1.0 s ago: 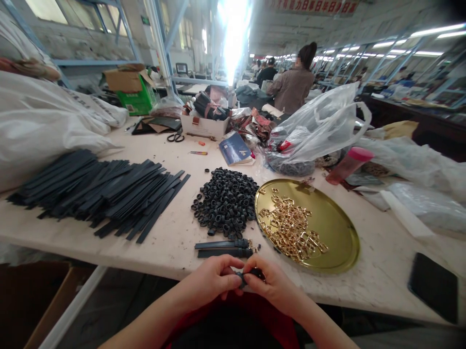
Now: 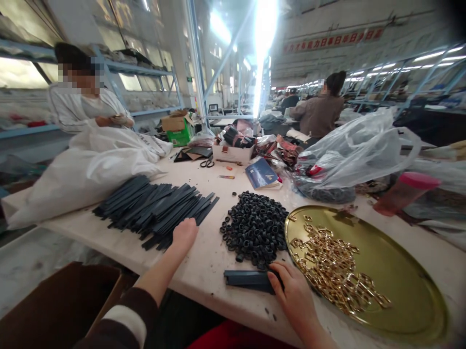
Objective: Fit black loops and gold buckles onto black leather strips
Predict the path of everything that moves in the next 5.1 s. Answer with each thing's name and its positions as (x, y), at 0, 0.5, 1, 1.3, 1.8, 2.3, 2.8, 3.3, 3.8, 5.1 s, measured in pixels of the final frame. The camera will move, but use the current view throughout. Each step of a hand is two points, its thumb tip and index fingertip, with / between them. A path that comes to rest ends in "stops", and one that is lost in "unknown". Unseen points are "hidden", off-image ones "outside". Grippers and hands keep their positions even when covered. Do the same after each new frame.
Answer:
black leather strip: hidden (221, 260) (252, 284) (251, 285) (261, 259) (268, 268) (269, 258) (269, 253) (269, 261) (258, 273)
gold buckle: hidden hidden hidden hidden hidden hidden hidden (288, 244) (281, 256) (268, 263)
left hand: (198, 226)/(194, 226) (228, 249)/(236, 242) (261, 270)/(264, 267) (260, 275)/(267, 267) (261, 259)/(262, 265) (267, 270)/(265, 282) (267, 258)/(267, 266) (268, 255)/(270, 263) (268, 263)/(267, 269) (275, 268)/(271, 275)
right hand: (271, 275)/(270, 269) (285, 247)/(284, 244) (282, 243)/(280, 244) (282, 246)/(279, 245) (281, 241)/(280, 232) (281, 261)/(281, 256) (297, 243)/(294, 241) (290, 243)/(294, 247) (286, 250)/(290, 260) (278, 255)/(277, 270)

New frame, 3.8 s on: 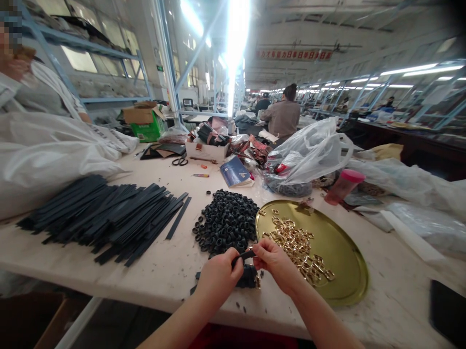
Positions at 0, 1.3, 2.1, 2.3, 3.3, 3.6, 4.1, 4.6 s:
black leather strip: (240, 258) (229, 272) (231, 264) (229, 258) (235, 261) (238, 266) (235, 273) (233, 273)
gold buckle: (250, 252) (237, 260) hidden hidden hidden hidden (239, 273) (235, 269)
left hand: (238, 261)/(238, 266) (244, 264)/(240, 272) (236, 274)/(233, 259) (227, 262)/(229, 257) (234, 260)/(235, 266) (239, 265)/(239, 276) (239, 275)/(243, 269) (239, 274)/(235, 267)
right hand: (254, 245)/(258, 255) (247, 251)/(246, 266) unknown

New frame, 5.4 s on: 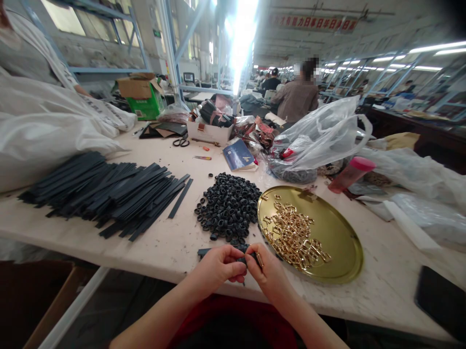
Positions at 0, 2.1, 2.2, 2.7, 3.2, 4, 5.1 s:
black leather strip: (181, 198) (181, 198) (181, 198) (177, 201) (221, 275) (230, 254) (247, 253)
left hand: (245, 268)/(245, 263) (133, 214)/(139, 212) (160, 209)/(162, 208) (194, 207)/(192, 209) (230, 259)/(235, 266) (229, 258)/(234, 266) (242, 255)/(243, 258)
right hand: (247, 257)/(247, 259) (243, 255)/(245, 243) (243, 255)/(246, 244) (245, 254)/(247, 241) (242, 247)/(245, 255) (244, 243)/(246, 249) (240, 260)/(242, 247)

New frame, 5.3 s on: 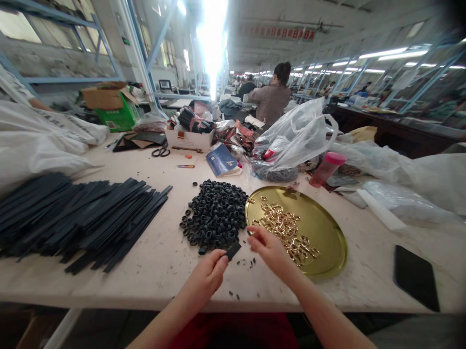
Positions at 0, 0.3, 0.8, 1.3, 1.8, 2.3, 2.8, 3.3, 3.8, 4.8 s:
black leather strip: (228, 255) (230, 256) (230, 249) (227, 251) (227, 251) (233, 270) (235, 272) (233, 275) (227, 268) (227, 251)
gold buckle: hidden hidden (240, 248) (238, 256) (239, 254) (231, 269) (231, 270) (228, 273) hidden hidden
left hand: (230, 259)/(231, 265) (230, 260)/(230, 271) (236, 252)/(236, 255) (234, 254)/(229, 261) (231, 258)/(229, 273) (239, 274)/(237, 282) (240, 275)/(235, 286) (236, 281)/(234, 273) (230, 269)/(227, 277) (232, 254)/(231, 263)
right hand: (248, 239)/(246, 230) (256, 223)/(257, 223) (241, 256)/(240, 256) (242, 276)/(240, 273) (242, 254)/(243, 252) (238, 268)/(240, 275) (240, 274)/(240, 277) (246, 253)/(241, 269) (262, 238)/(263, 241) (240, 246)/(241, 254)

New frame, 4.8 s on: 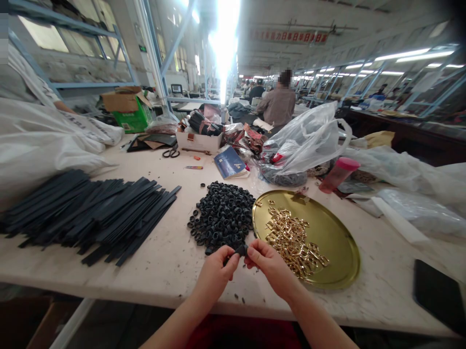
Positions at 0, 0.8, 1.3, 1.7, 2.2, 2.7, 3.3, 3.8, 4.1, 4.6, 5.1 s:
black leather strip: (235, 253) (244, 266) (240, 276) (247, 274) (246, 280) (248, 296) (242, 278) (220, 275) (224, 268) (236, 270) (236, 270)
black leather strip: hidden hidden hidden hidden hidden hidden hidden (161, 204) (175, 200) (216, 287) (225, 267)
gold buckle: hidden (240, 267) (245, 270) (257, 263) hidden hidden hidden hidden hidden (255, 271) (255, 271)
left hand: (239, 256)/(238, 265) (241, 272)/(243, 264) (246, 276)/(239, 275) (249, 278)/(244, 280) (248, 285)/(243, 284) (248, 303)/(247, 299) (243, 286)/(247, 268) (165, 203)/(162, 203) (171, 212)/(170, 210) (227, 272)/(230, 270) (228, 266)/(231, 267)
right hand: (248, 249)/(249, 256) (255, 257)/(250, 267) (248, 276)/(253, 281) (253, 262)/(257, 264) (249, 270)/(252, 271) (253, 294)/(252, 300) (245, 278)/(240, 274) (244, 270)/(243, 269) (249, 266)/(248, 259) (244, 246)/(241, 247) (245, 246)/(247, 250)

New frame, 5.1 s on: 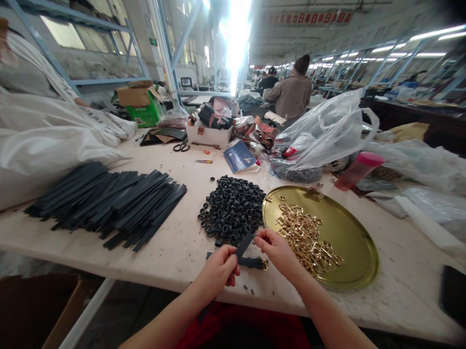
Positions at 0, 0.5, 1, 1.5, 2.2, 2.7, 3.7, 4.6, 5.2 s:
black leather strip: (234, 258) (243, 257) (223, 268) (249, 259) (250, 257) (250, 252) (242, 262) (249, 262) (257, 258)
small black loop: (256, 236) (261, 246) (262, 253) (258, 250) hidden hidden hidden hidden hidden
left hand: (238, 257)/(241, 258) (241, 261)/(240, 272) (239, 266)/(246, 261) (246, 262)/(244, 274) (250, 261)/(252, 260) (251, 254)/(253, 260) (259, 255)/(253, 259) (255, 263)/(255, 274) (256, 262)/(254, 274)
right hand: (255, 238)/(257, 243) (263, 247)/(262, 252) (264, 245)/(263, 253) (264, 248)/(261, 242) (260, 254)/(255, 259) (278, 238)/(278, 241) (260, 263)/(259, 264) (262, 255)/(262, 253) (263, 255)/(260, 265)

